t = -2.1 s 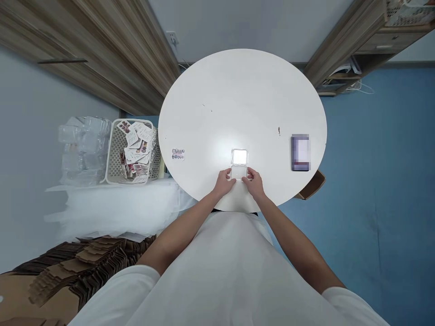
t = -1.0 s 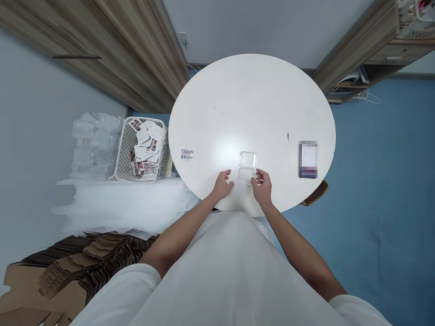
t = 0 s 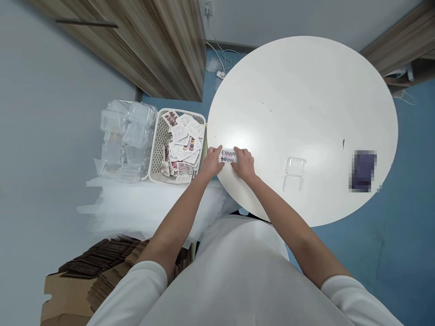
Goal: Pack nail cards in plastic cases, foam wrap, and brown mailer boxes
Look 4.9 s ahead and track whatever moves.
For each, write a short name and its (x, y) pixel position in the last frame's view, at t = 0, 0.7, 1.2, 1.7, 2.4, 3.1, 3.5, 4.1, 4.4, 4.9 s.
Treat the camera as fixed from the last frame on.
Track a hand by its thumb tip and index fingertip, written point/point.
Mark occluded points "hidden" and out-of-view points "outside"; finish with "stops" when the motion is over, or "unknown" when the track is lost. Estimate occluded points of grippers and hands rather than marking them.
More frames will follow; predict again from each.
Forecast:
clear hinged plastic case: (294, 177) (294, 177) (294, 177) (294, 177) (294, 177) (294, 177) (294, 180) (313, 196) (318, 200) (319, 206)
white card with purple nails: (228, 156) (230, 158) (265, 176) (296, 187) (293, 184) (294, 184) (294, 186) (313, 204) (318, 209) (320, 210)
left hand: (223, 164)/(222, 146) (223, 166)/(225, 149) (256, 184)/(260, 166) (286, 194)/(288, 178) (283, 191)/(285, 175) (284, 193)/(281, 178) (282, 189)/(282, 181) (303, 203)/(294, 195) (306, 208)/(297, 199) (306, 208)/(298, 199)
right hand: (233, 163)/(234, 149) (235, 166)/(235, 149) (269, 185)/(273, 166) (298, 196)/(300, 180) (295, 192)/(295, 177) (299, 192)/(300, 176) (303, 190)/(298, 178) (329, 201)/(318, 190) (337, 193)/(320, 185) (350, 195)/(321, 188)

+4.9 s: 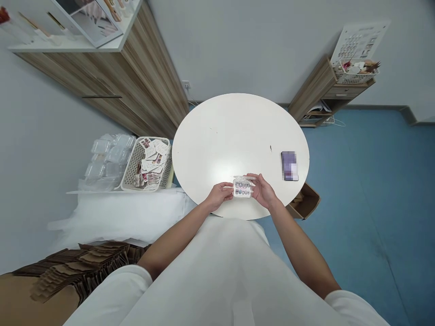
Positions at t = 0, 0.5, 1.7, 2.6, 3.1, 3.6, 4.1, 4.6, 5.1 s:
clear hinged plastic case: (243, 187) (244, 186) (247, 184) (190, 168) (185, 166) stops
white card with purple nails: (243, 188) (244, 187) (247, 184) (190, 168) (186, 166) stops
left hand: (235, 190)/(233, 187) (235, 188)/(237, 188) (242, 196)/(237, 180) (186, 177)/(186, 166) (184, 175)/(182, 166) (184, 175)/(182, 168) (184, 174)/(182, 166) (184, 175)/(179, 165) (185, 179)/(177, 172)
right hand: (259, 174)/(246, 175) (249, 187)/(249, 175) (254, 189)/(256, 175) (195, 177)/(196, 166) (192, 174)/(191, 165) (187, 175)/(193, 166) (187, 173)/(192, 164) (189, 176)/(195, 165) (209, 186)/(212, 180)

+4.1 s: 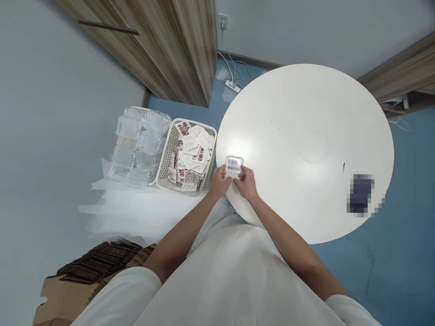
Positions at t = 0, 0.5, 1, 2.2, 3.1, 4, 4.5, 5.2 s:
white foam wrap sheet: hidden hidden hidden (166, 238) (150, 215) (163, 214) (176, 229) (280, 209)
left hand: (230, 177)/(226, 165) (230, 178)/(222, 164) (232, 186)/(221, 173) (202, 265)/(195, 252) (175, 214)/(176, 208) (173, 218)/(174, 213) (182, 224)/(166, 221) (257, 212)/(249, 192)
right hand: (235, 179)/(240, 166) (238, 184)/(245, 170) (263, 205)/(264, 193) (209, 243)/(205, 231) (182, 220)/(174, 210) (177, 206)/(171, 204) (185, 224)/(170, 220) (307, 224)/(305, 211)

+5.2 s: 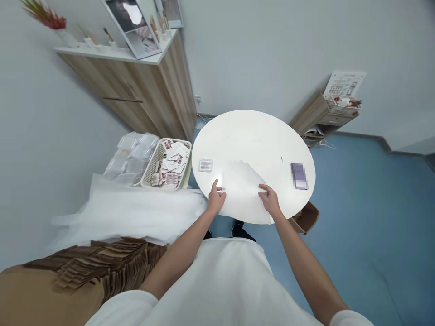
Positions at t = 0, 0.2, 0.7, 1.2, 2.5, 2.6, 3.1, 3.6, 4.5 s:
clear hinged plastic case: (205, 166) (205, 166) (205, 166) (205, 166) (206, 166) (206, 167) (228, 174) (256, 197) (253, 200)
white card with purple nails: (205, 166) (205, 166) (205, 166) (205, 166) (206, 166) (205, 167) (228, 174) (256, 197) (253, 200)
white foam wrap sheet: (242, 190) (251, 188) stops
left hand: (225, 195)/(217, 181) (233, 191)/(232, 180) (237, 191)/(237, 184) (246, 196)/(246, 186) (202, 170)/(200, 168) (202, 170)/(200, 169) (221, 177)/(222, 176) (249, 199)/(250, 199) (247, 211)/(253, 200)
right hand: (261, 194)/(259, 187) (268, 192)/(265, 186) (268, 191)/(266, 183) (264, 192)/(261, 184) (211, 180)/(210, 168) (211, 181)/(210, 169) (235, 188)/(232, 177) (266, 212)/(259, 202) (258, 208)/(254, 198)

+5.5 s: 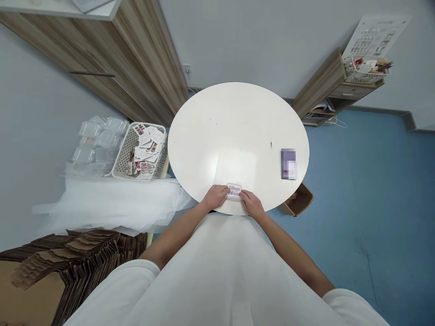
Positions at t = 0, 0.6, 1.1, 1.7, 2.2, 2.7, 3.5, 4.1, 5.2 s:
clear hinged plastic case: (234, 191) (233, 182) hidden hidden hidden hidden hidden hidden hidden
white foam wrap sheet: (235, 181) (234, 172) (232, 175) (233, 176) (233, 175) (229, 174) (222, 177) (229, 175) (232, 174)
left hand: (225, 197)/(231, 191) (224, 181)/(224, 184) (230, 192)/(238, 184) (231, 194)/(239, 185) (230, 195)/(238, 185) (231, 192)/(235, 176) (214, 189)/(208, 180) (227, 186)/(224, 188) (229, 187)/(230, 176)
right hand: (244, 200)/(238, 194) (243, 179)/(241, 181) (240, 177)/(239, 181) (248, 187)/(254, 183) (243, 182)/(245, 182) (239, 179)/(238, 181) (232, 190)/(230, 180) (231, 189)/(230, 180) (235, 184)/(231, 177)

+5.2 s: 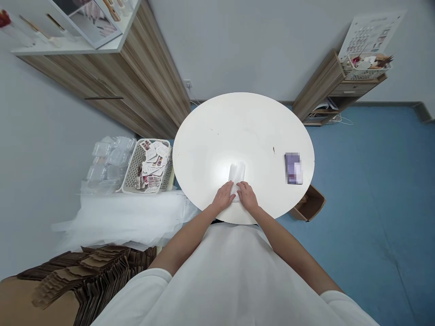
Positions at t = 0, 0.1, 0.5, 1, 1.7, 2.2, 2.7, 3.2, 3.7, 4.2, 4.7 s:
white foam wrap sheet: (237, 182) (236, 183) (235, 195) (234, 185) (233, 184) (233, 183) (227, 182) (192, 166) (187, 160) stops
left hand: (234, 195)/(235, 184) (235, 198)/(235, 187) (229, 214)/(235, 198) (230, 192)/(229, 187) (230, 188)/(226, 182) (232, 195)/(226, 186) (226, 192)/(220, 184) (190, 177)/(186, 169) (185, 172)/(180, 165) (185, 172)/(180, 164) (188, 176)/(178, 169)
right hand: (240, 192)/(236, 185) (241, 194)/(234, 189) (247, 207)/(235, 198) (240, 190)/(238, 191) (240, 186)/(242, 185) (241, 194)/(239, 186) (234, 195)/(233, 184) (197, 178)/(198, 169) (190, 171)/(192, 163) (190, 172)/(193, 163) (202, 183)/(209, 174)

